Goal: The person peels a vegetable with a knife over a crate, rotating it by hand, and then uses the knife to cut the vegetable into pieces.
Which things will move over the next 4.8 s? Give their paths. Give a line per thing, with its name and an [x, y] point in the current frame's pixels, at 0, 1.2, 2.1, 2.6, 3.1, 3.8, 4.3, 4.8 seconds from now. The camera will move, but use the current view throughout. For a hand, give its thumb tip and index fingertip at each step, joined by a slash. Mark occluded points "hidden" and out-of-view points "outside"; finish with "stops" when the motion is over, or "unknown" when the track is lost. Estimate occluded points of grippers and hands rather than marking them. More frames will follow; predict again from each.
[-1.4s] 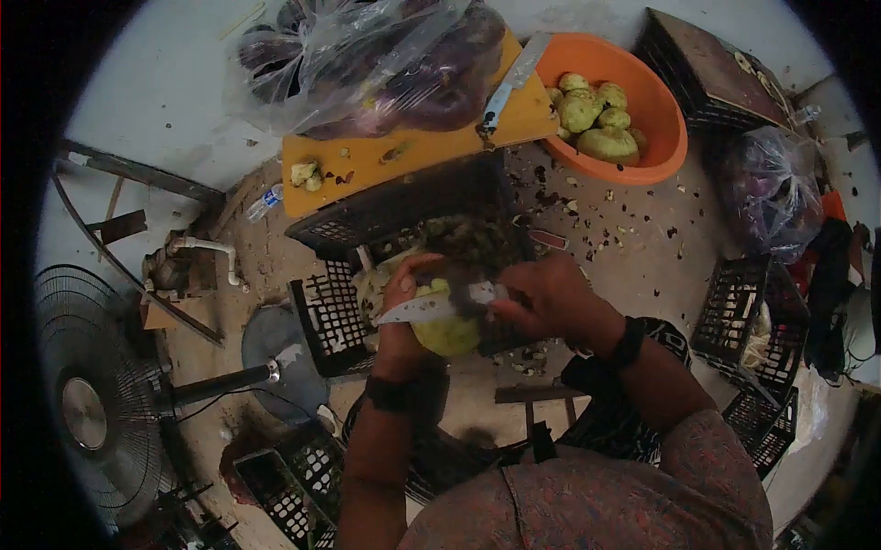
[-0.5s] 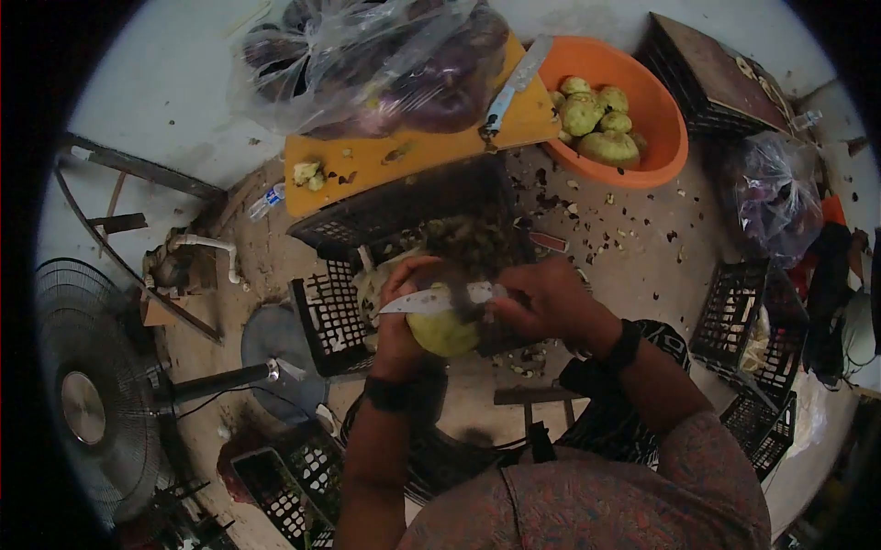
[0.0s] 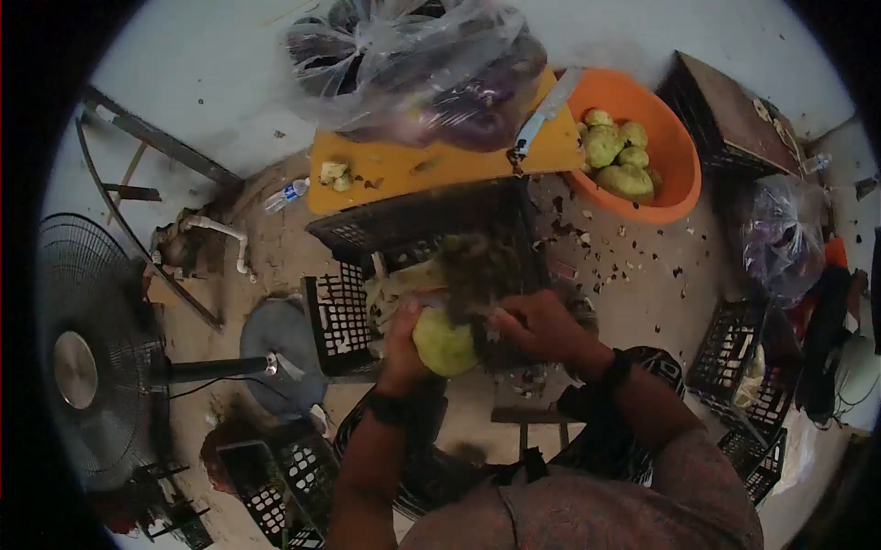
partly peeled eggplant: [450, 337] [449, 295] [462, 306] [469, 313] [467, 309] [467, 314] [471, 315] [476, 313]
pointed steel knife with dark handle: [464, 308] [451, 334] [454, 333] [463, 326] [458, 317] [463, 317] [461, 311] [459, 327]
left hand: [406, 306]/[440, 291] [404, 280]/[441, 261] [419, 284]/[455, 271] [432, 290]/[472, 279] [422, 287]/[464, 275] [429, 283]/[467, 271] [421, 283]/[453, 272] [423, 292]/[471, 272]
right hand: [492, 326]/[513, 329] [493, 344]/[513, 333] [494, 342]/[510, 324] [504, 335]/[520, 314] [500, 330]/[520, 319] [505, 330]/[522, 316] [510, 332]/[521, 320] [517, 333]/[526, 325]

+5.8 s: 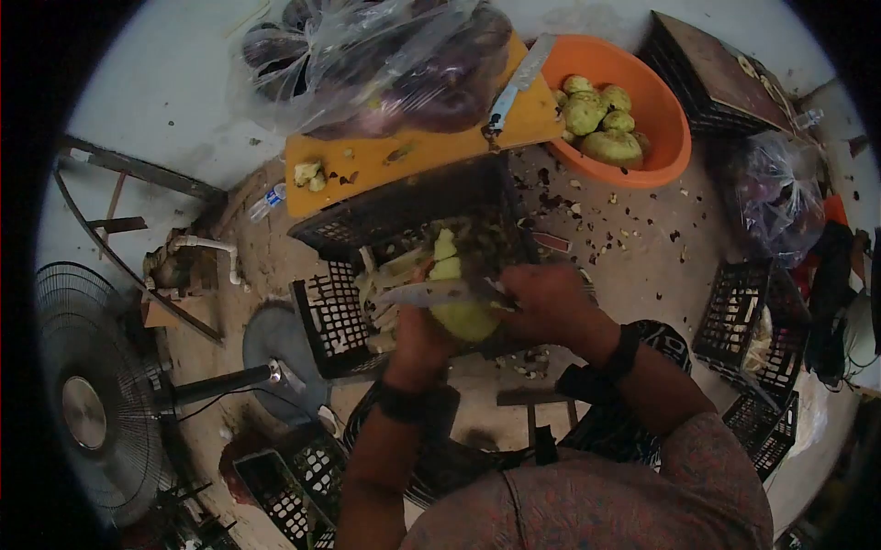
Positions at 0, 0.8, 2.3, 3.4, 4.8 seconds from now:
pointed steel knife with dark handle: [449, 291] [444, 280] [437, 281] [440, 272] [447, 239]
left hand: [440, 283]/[449, 266] [426, 290]/[458, 277] [411, 278]/[415, 261] [404, 277]/[416, 260] [421, 268]/[456, 262]
right hand: [487, 312]/[510, 293] [485, 301]/[503, 293] [480, 308]/[501, 309] [485, 297]/[501, 300] [484, 289]/[490, 254]

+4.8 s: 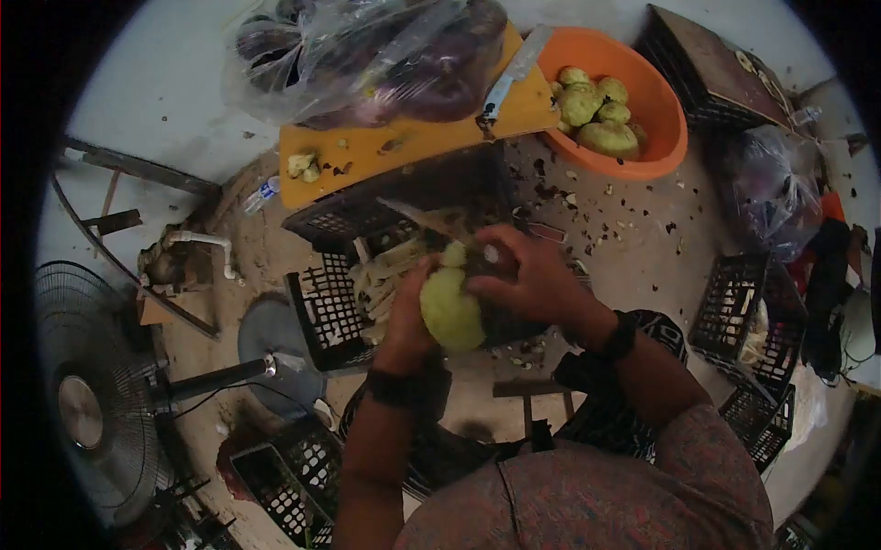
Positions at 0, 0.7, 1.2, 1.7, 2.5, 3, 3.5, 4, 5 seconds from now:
partly peeled eggplant: [457, 304] [472, 326] [472, 323] [412, 273] [415, 275] [415, 275] [421, 280] [425, 285] [417, 281]
pointed steel knife with dark handle: [440, 227] [445, 246] [476, 233] [432, 276] [433, 291] [426, 264] [429, 294] [433, 327] [423, 279]
left hand: [415, 257]/[450, 251] [456, 272]/[482, 268] [455, 269]/[486, 273] [366, 257]/[401, 235] [362, 257]/[394, 235] [357, 269]/[398, 237] [379, 255]/[412, 240] [392, 244]/[420, 242] [360, 265]/[398, 245]
right hand: [479, 277]/[485, 242] [492, 296]/[496, 269] [492, 275]/[502, 271] [488, 290]/[492, 283] [482, 302]/[490, 291] [477, 287]/[487, 284] [478, 305]/[488, 290] [488, 325]/[495, 299] [469, 308]/[485, 296]

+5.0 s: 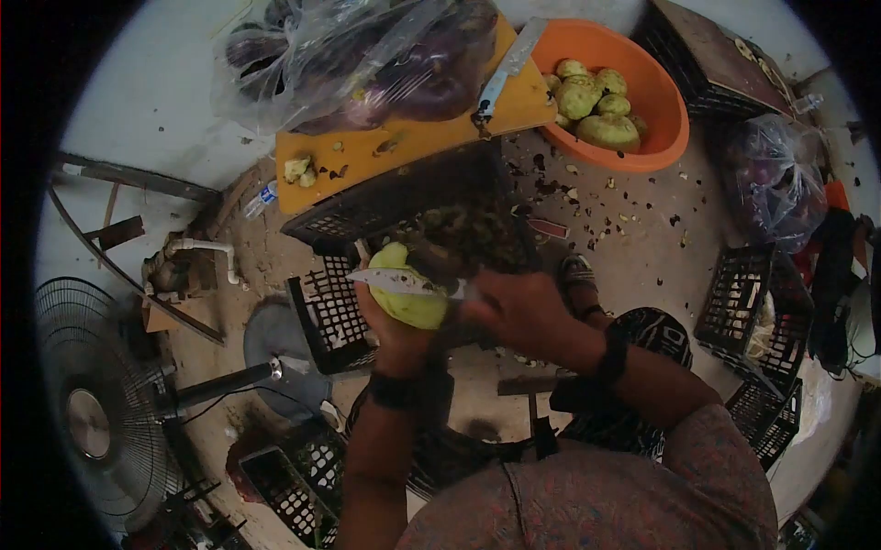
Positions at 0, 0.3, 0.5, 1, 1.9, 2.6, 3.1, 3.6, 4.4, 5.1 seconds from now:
partly peeled eggplant: [412, 286] [415, 286] [415, 284] [418, 282] [482, 324] [450, 276] [442, 264] [441, 267] [440, 272] [445, 274]
pointed steel knife with dark handle: [417, 285] [421, 270] [420, 262] [423, 281] [468, 198] [476, 232] [439, 235] [435, 273] [438, 285] [441, 284]
left hand: [355, 272]/[391, 251] [355, 277]/[396, 243] [354, 280]/[389, 243] [373, 252]/[408, 239] [451, 272]/[489, 273] [405, 252]/[421, 225] [396, 249]/[446, 233] [381, 248]/[440, 238] [391, 251]/[432, 237] [400, 250]/[441, 238]
right hand: [464, 313]/[481, 300] [467, 306]/[485, 296] [471, 300]/[487, 294] [473, 299]/[491, 287] [502, 235]/[507, 239] [460, 305]/[472, 245] [476, 289]/[483, 242] [488, 290]/[482, 255] [482, 298]/[485, 260] [493, 298]/[481, 251]

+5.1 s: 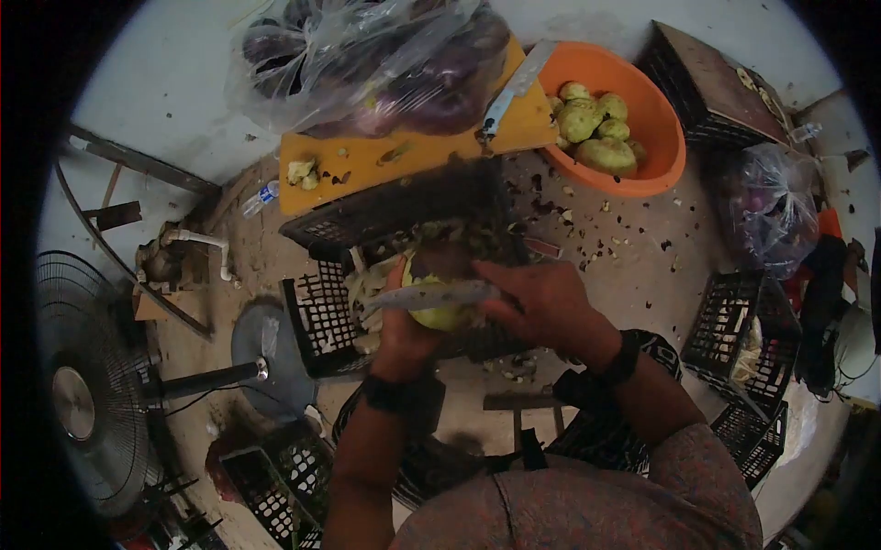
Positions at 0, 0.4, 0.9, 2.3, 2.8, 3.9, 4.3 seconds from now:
partly peeled eggplant: [442, 286] [455, 283] [478, 278] [443, 292] [408, 292] [424, 294] [422, 295]
pointed steel knife with dark handle: [439, 294] [448, 277] [475, 273] [443, 247] [412, 263] [421, 305] [419, 302]
left hand: [400, 259]/[440, 250] [410, 258]/[456, 254] [453, 252]/[480, 245] [407, 266]/[449, 259] [365, 272]/[405, 256] [380, 268]/[418, 256] [380, 271]/[420, 260]
right hand: [488, 311]/[479, 265] [491, 302]/[492, 261] [517, 302]/[517, 260] [483, 282]/[491, 261] [460, 291]/[467, 284] [463, 321]/[486, 307] [470, 316]/[481, 300]

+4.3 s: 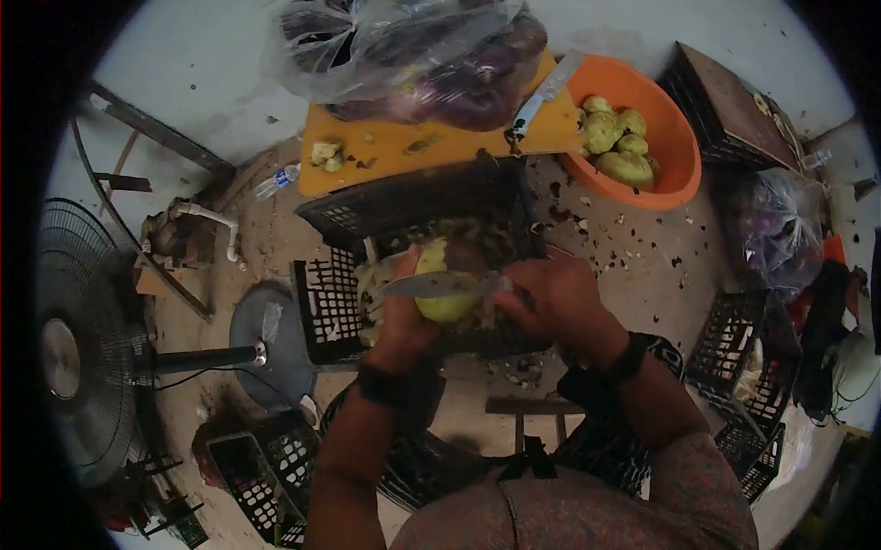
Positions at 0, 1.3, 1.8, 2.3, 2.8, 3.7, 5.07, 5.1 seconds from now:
partly peeled eggplant: [449, 279] [454, 281] [454, 279] [452, 281] [455, 283] [445, 297] [445, 284] [446, 284]
pointed steel knife with dark handle: [447, 285] [450, 289] [451, 280] [448, 283] [444, 291] [468, 254] [439, 297] [440, 297]
right hand: [499, 303]/[512, 288] [495, 307]/[515, 297] [495, 303]/[519, 297] [497, 303]/[519, 299] [494, 309]/[518, 306] [509, 286]/[530, 282] [486, 319]/[510, 307] [486, 319]/[510, 307]

